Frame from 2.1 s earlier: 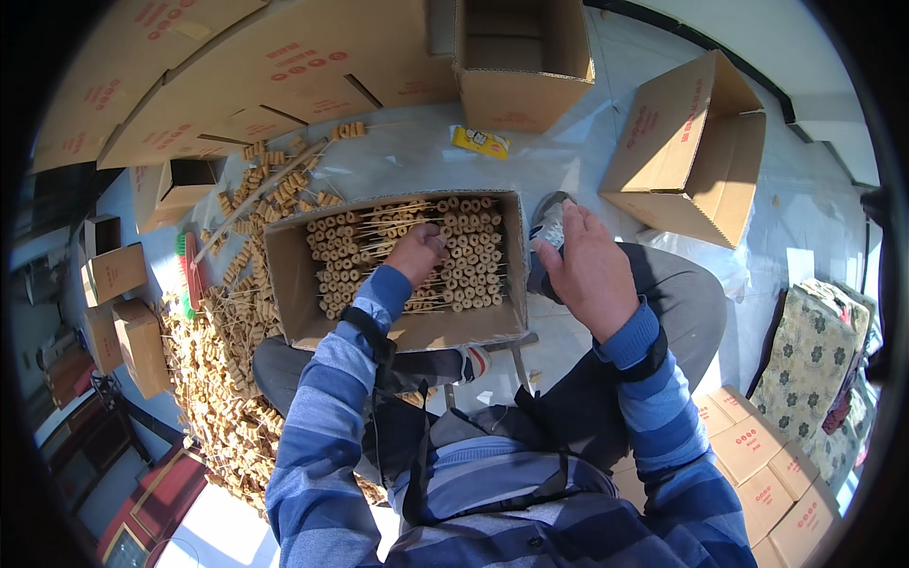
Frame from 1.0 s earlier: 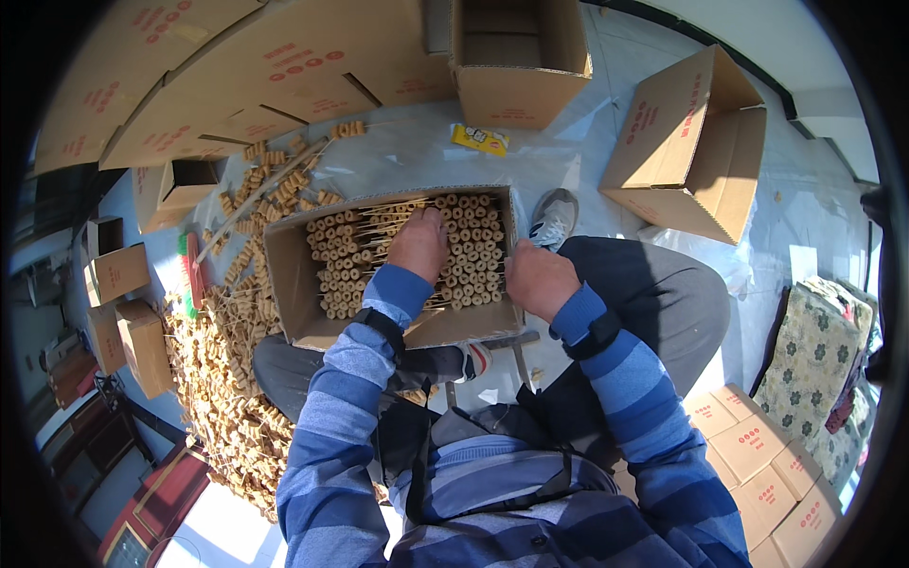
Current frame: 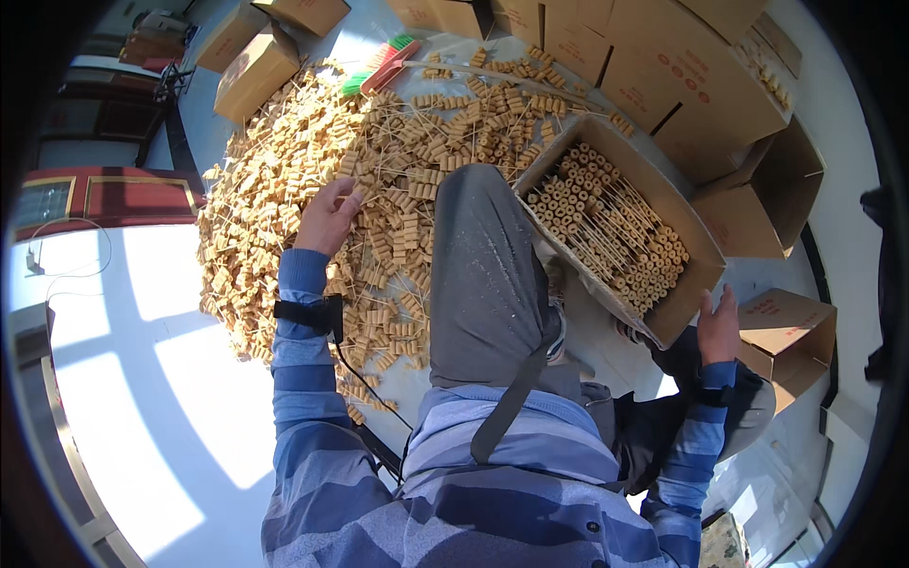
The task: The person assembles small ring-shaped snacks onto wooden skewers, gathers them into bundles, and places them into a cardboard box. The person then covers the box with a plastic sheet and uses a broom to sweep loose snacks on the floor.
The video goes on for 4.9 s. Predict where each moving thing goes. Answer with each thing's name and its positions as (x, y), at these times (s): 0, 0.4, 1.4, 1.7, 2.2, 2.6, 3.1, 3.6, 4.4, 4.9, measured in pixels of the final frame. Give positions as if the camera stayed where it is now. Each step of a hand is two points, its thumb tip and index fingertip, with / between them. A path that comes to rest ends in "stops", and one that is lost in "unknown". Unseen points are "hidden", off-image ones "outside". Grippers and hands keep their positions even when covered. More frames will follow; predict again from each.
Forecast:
bundle of ring snack skewers: hidden hidden (420, 241) (421, 244) (418, 243) (415, 241) (294, 267) (414, 275) (636, 226) (545, 289)
left hand: (364, 199)/(358, 187) (372, 306)/(367, 304) (458, 267)/(424, 265) (448, 273)/(422, 266) (446, 266)/(436, 268) (409, 279)/(409, 284) (328, 270)/(339, 290) (455, 355)/(449, 369) (480, 344)/(456, 353) (540, 383)/(541, 370)
right hand: (706, 291)/(725, 284) (669, 294)/(675, 281) (650, 333)/(657, 320) (653, 340)/(659, 327) (649, 336)/(655, 324) (642, 332)/(650, 314) (603, 298)/(604, 281) (422, 353)/(419, 330) (623, 276)/(596, 284) (557, 328)/(533, 330)

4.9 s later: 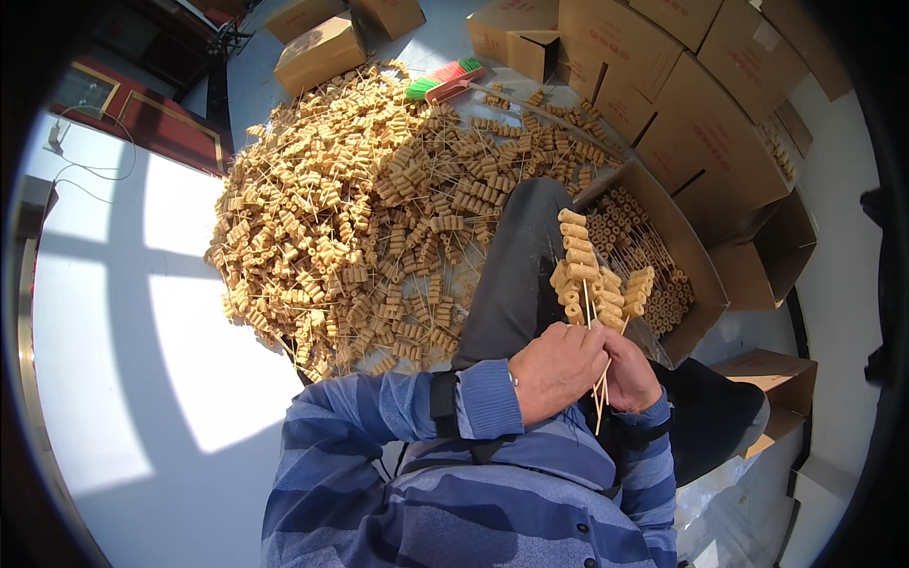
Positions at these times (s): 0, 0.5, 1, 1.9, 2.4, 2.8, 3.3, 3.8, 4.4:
bundle of ring snack skewers: (596, 284) (659, 259) (636, 268) (631, 285) (632, 284) (625, 284) (607, 288) (591, 265) (610, 277)
left hand: (583, 368)/(585, 355) (562, 389)/(607, 364) (574, 209)/(595, 205) (586, 253)/(606, 247) (592, 257)/(606, 250) (562, 236)/(594, 236) (567, 243)/(602, 238) (567, 232)/(603, 225) (583, 248)/(615, 250)
right hand: (599, 322)/(577, 323) (633, 307)/(613, 303) (621, 325)/(583, 328) (603, 334)/(579, 344) (619, 324)/(582, 342) (613, 332)/(579, 347) (595, 343)/(566, 361) (630, 320)/(613, 326) (613, 322)/(595, 332)

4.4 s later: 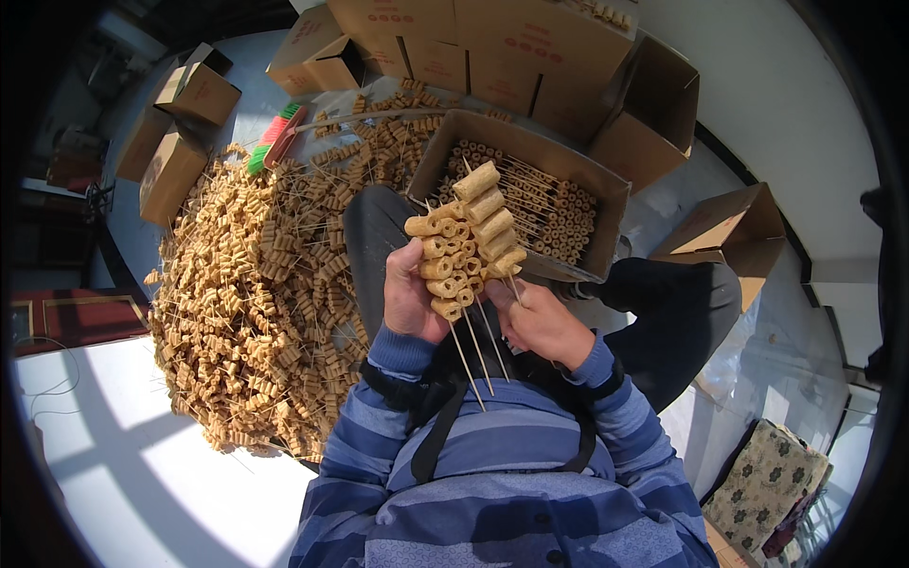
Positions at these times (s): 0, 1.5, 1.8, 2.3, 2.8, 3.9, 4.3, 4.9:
bundle of ring snack skewers: (462, 244) (438, 237) (441, 240) (436, 242) (432, 242) (428, 252) (455, 215) (517, 217)
left hand: (411, 238)/(456, 214) (397, 232)/(439, 212) (393, 229)/(435, 206) (392, 233)/(437, 207) (384, 234)/(431, 202) (375, 230)/(440, 199) (424, 183)/(470, 170) (502, 240)/(545, 193)
right hand: (489, 285)/(483, 301) (478, 256)/(469, 266) (474, 267)/(493, 250) (462, 294)/(481, 256) (464, 290)/(482, 252) (493, 294)/(483, 307) (510, 287)/(492, 291) (602, 203)/(592, 201)

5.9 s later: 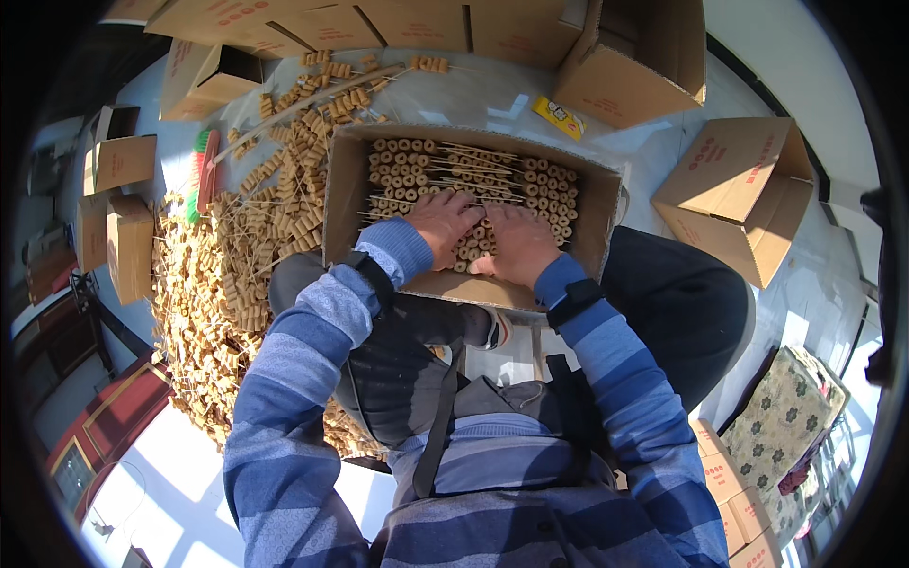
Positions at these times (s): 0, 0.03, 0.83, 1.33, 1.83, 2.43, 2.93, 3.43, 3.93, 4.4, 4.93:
bundle of ring snack skewers: (470, 240) (468, 240) (475, 231) (524, 225) hidden hidden hidden hidden hidden hidden hidden
bundle of ring snack skewers: hidden hidden hidden hidden hidden (326, 342) (336, 348) (338, 332) (332, 329) (287, 371) (234, 394)
left hand: (447, 254)/(477, 204) (444, 252)/(473, 199) (423, 241)/(397, 169) (329, 378)/(320, 377) (331, 334)/(319, 338) (363, 352)/(365, 360) (372, 371)/(371, 370) (365, 339)/(366, 348) (361, 331)/(368, 338) (315, 386)/(326, 392) (282, 427)/(301, 430)
right hand: (478, 261)/(492, 207) (478, 264)/(492, 206) (489, 247)/(493, 191) (533, 221)/(540, 185) (541, 266)/(541, 234) (533, 289)/(533, 260) (539, 289)/(541, 258) (553, 293)/(555, 263) (548, 296)/(551, 265) (514, 292)/(511, 265) (329, 445)/(323, 408)

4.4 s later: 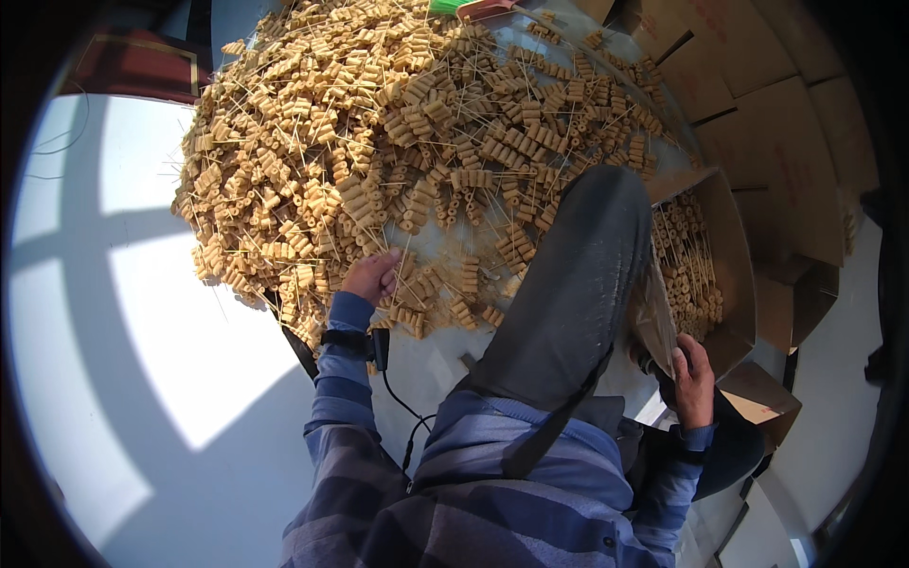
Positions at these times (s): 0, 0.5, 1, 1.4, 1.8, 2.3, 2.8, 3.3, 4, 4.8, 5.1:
bundle of ring snack skewers: (384, 206) (441, 169) (606, 229) (665, 233) (827, 326) (772, 335) (707, 313) (728, 319) (724, 345) (714, 365) (706, 361)
single ring snack skewer: hidden (486, 319) (536, 356) (548, 342) (590, 383) (581, 361) stops
left hand: (395, 248)/(396, 264) (447, 268)/(449, 291) (555, 332)/(564, 325) (572, 362)/(560, 332) (536, 384)/(539, 351) (404, 264)/(394, 276) (614, 397)/(628, 389) (641, 403)/(654, 396) (727, 310)/(713, 290) (721, 325)/(721, 292) (714, 331)/(722, 314)
right hand: (679, 353)/(684, 336) (548, 351)/(551, 305) (566, 312)/(543, 286) (636, 283)/(614, 265) (801, 322)/(790, 308) (741, 346)/(718, 336) (680, 344)/(654, 347) (690, 363)/(671, 347) (679, 387)/(664, 372) (678, 409)/(635, 412) (670, 404)/(630, 402)

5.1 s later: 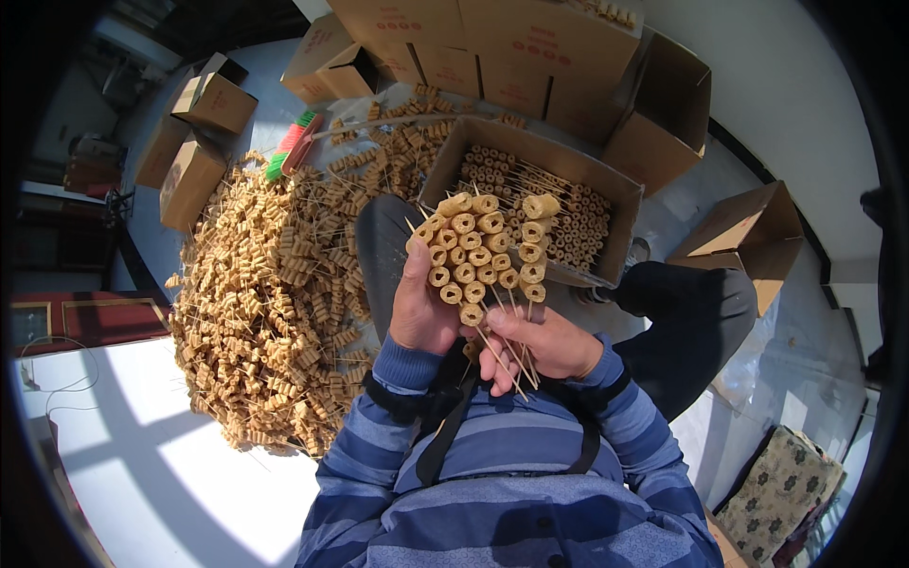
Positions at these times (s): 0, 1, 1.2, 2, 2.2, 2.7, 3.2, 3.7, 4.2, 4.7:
bundle of ring snack skewers: (483, 253) (458, 271) (441, 270) (461, 265) (457, 270) (456, 243) (459, 243) (486, 138) (565, 195) (541, 196)
left hand: (409, 236)/(463, 212) (375, 257)/(455, 225) (371, 254)/(448, 222) (386, 249)/(459, 208) (385, 255)/(472, 213) (399, 228)/(457, 195) (454, 279)/(476, 227) (513, 170)/(476, 100) (548, 216)/(592, 176) (529, 204)/(563, 177)
right hand: (496, 309)/(469, 334) (489, 318)/(464, 334) (519, 294)/(503, 309) (509, 310)/(516, 295) (501, 316)/(507, 306) (476, 345)/(510, 243) (452, 312)/(476, 233) (473, 340)/(476, 296) (475, 348)/(474, 329) (480, 346)/(487, 335)

